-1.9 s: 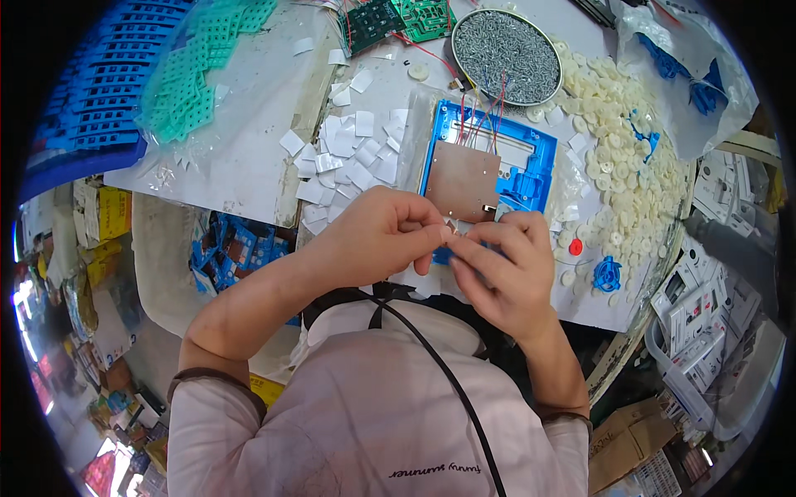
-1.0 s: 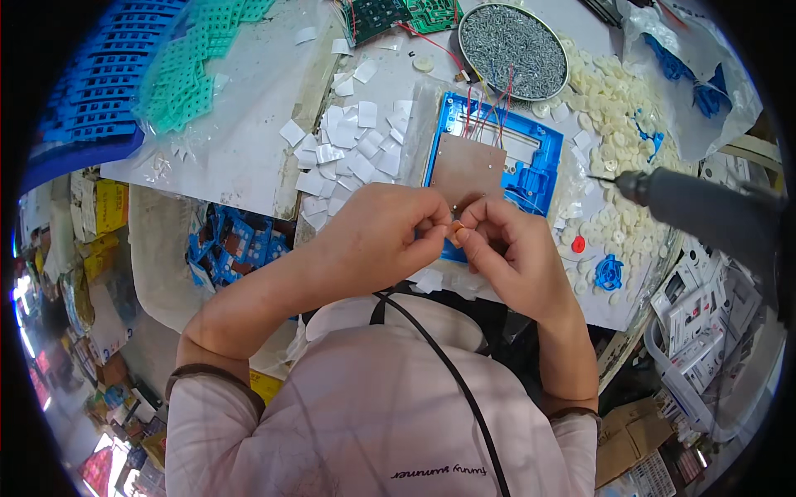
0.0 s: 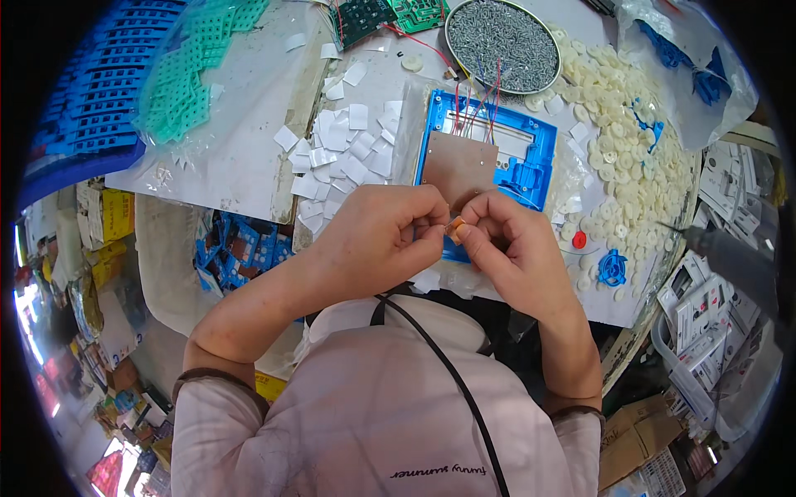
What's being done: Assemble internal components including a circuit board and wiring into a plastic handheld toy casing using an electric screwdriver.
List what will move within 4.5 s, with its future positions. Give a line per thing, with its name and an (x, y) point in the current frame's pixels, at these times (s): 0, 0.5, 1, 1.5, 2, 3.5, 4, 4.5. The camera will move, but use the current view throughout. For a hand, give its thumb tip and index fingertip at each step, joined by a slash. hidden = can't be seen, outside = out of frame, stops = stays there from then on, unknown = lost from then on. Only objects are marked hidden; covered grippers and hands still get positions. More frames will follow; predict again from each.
left hand: (435, 235)/(435, 229) (451, 236)/(443, 237) (457, 240)/(452, 235) (454, 242)/(454, 237) (452, 238)/(454, 235) (445, 242)/(446, 234) (444, 238)/(449, 234) (459, 233)/(449, 238)
right hand: (461, 233)/(468, 229) (466, 240)/(470, 229) (463, 241)/(473, 238) (466, 244)/(473, 238) (465, 244)/(474, 239) (474, 246)/(479, 232) (472, 233)/(474, 225) (474, 242)/(478, 239)

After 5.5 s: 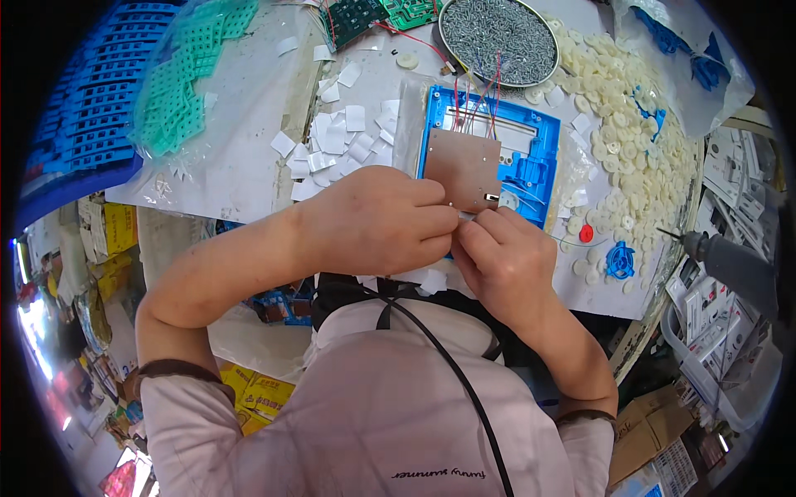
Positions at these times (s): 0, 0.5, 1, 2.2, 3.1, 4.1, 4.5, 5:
small copper-colored adhesive pad with red wires: (461, 220) (451, 222) (447, 220) hidden (444, 218) stops
left hand: (413, 246)/(437, 236) (354, 247)/(374, 229) (386, 254)/(383, 259) (474, 220)/(465, 231) (407, 263)/(440, 228) (406, 262)/(443, 230) (421, 284)/(459, 256) (467, 304)/(502, 265)
right hand: (459, 239)/(464, 236) (459, 272)/(458, 230) (450, 277)/(455, 216) (461, 281)/(465, 224) (501, 275)/(501, 258) (504, 267)/(516, 251) (507, 274)/(513, 251) (523, 264)/(516, 253)

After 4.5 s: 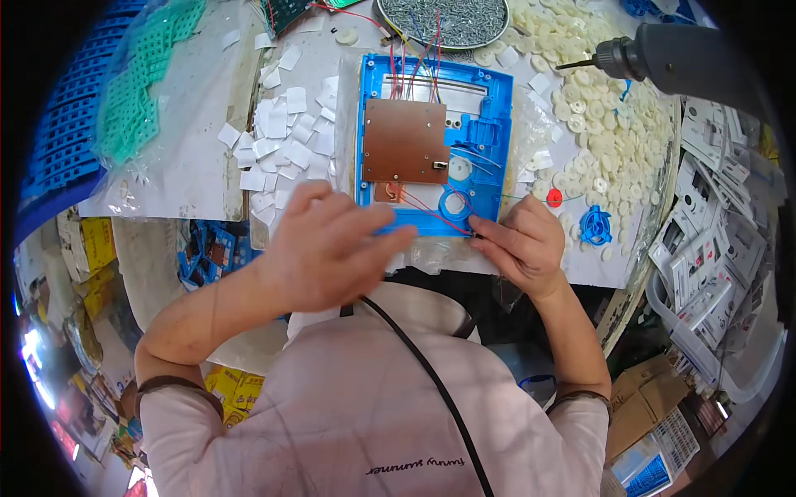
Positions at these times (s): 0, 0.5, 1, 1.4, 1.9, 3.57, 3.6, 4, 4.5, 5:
small component with colored wires: (403, 58) (403, 58) (403, 58) (396, 61) (393, 61) hidden hidden (437, 124) (437, 137) (444, 132)
left hand: (378, 264)/(412, 230) (431, 280)/(462, 236) (437, 264)/(467, 219) (418, 168)/(429, 108) (406, 65)/(400, 43) (439, 135)/(438, 128) (443, 133)/(442, 126) (447, 107)/(442, 94) (443, 105)/(438, 100) (435, 99)/(432, 96)
right hand: (471, 246)/(474, 221) (486, 234)/(478, 223) (470, 136)/(480, 133) (449, 91)/(458, 91) (437, 169)/(428, 140) (471, 173)/(468, 151) (473, 169)/(470, 146) (474, 147)/(472, 133) (476, 148)/(468, 134) (474, 164)/(462, 136)

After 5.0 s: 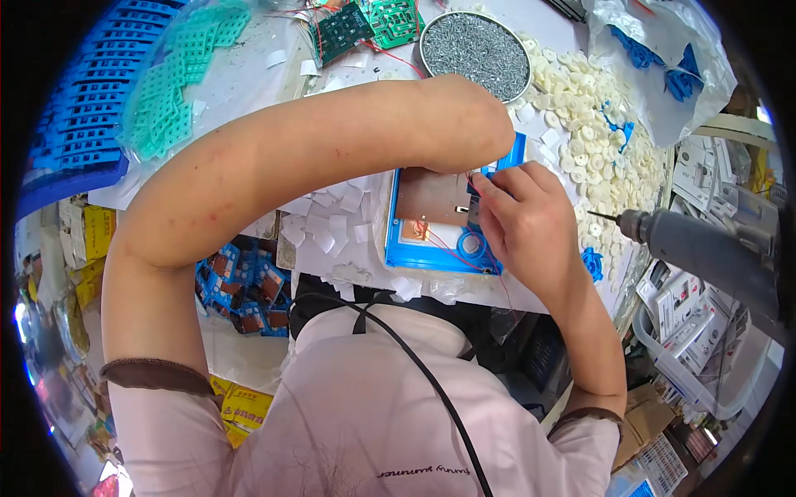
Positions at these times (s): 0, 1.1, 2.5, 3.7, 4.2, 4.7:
small component with colored wires: (468, 180) (463, 169) (452, 147) (446, 165) (437, 160) (398, 132)
long black plastic part: (567, 9) (567, 9) (567, 9) (567, 9) outside (454, 166)
left hand: (460, 149)/(456, 145) (432, 201)/(464, 178) (447, 165)/(445, 150) (419, 183)/(430, 169) (417, 176)/(424, 157) (401, 146)/(401, 137)
right hand: (488, 209)/(480, 184) (486, 216)/(480, 189) (467, 154)/(465, 141) (589, 137)/(595, 104) (552, 16)/(563, 4) (480, 194)/(479, 150)

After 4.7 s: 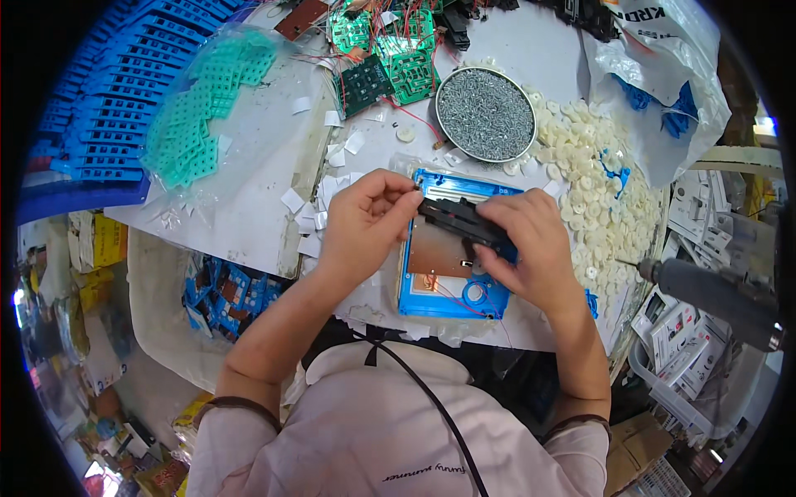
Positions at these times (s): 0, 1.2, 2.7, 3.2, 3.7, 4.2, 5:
small component with colored wires: (417, 189) (443, 198) (473, 225) hidden hidden hidden (473, 233)
long black plastic part: (466, 225) (470, 257) (474, 246) (483, 253) (483, 253) (485, 257) (474, 252)
left hand: (418, 201)/(419, 192) (425, 200)/(431, 190) (449, 221)/(448, 212) (443, 225)/(445, 221) (447, 225)/(446, 218) (436, 247)/(443, 228) (444, 229)/(455, 224)
right hand: (488, 247)/(488, 209) (486, 278)/(497, 245) (489, 269)/(495, 231) (492, 271)/(494, 231) (492, 268)/(493, 229) (486, 274)/(475, 227) (481, 273)/(488, 232)

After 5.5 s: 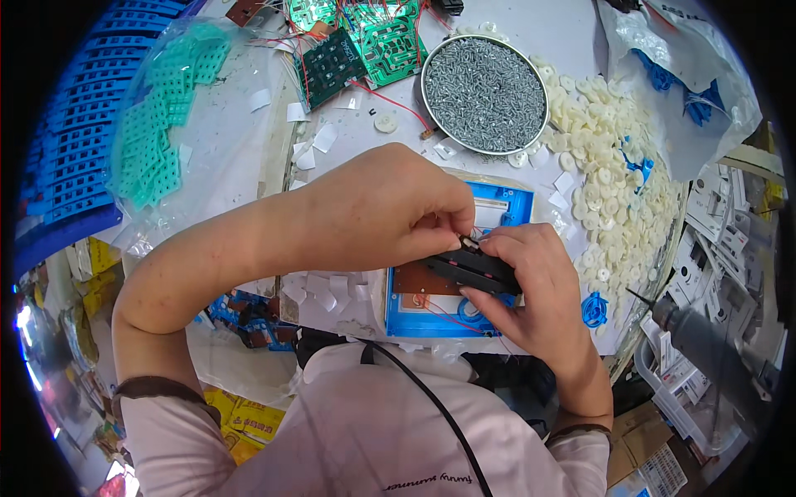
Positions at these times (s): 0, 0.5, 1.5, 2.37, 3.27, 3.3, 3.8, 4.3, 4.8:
long black plastic part: (474, 268) (476, 269) (475, 269) (490, 284) (478, 284) (475, 283) (459, 281) (465, 271) (465, 268)
left hand: (446, 240)/(449, 227) (444, 245)/(440, 234) (449, 238)/(451, 228) (444, 252)/(448, 241) (429, 272)/(446, 253) (430, 276)/(447, 254) (454, 243)/(433, 240) (499, 122)/(483, 120) (469, 211)/(469, 199)
right hand: (478, 287)/(488, 244) (493, 289)/(500, 248) (485, 289)/(494, 246) (484, 288)/(494, 250) (491, 289)/(468, 252) (492, 289)/(469, 253) (492, 286)/(471, 252) (488, 292)/(480, 239) (477, 287)/(489, 245)

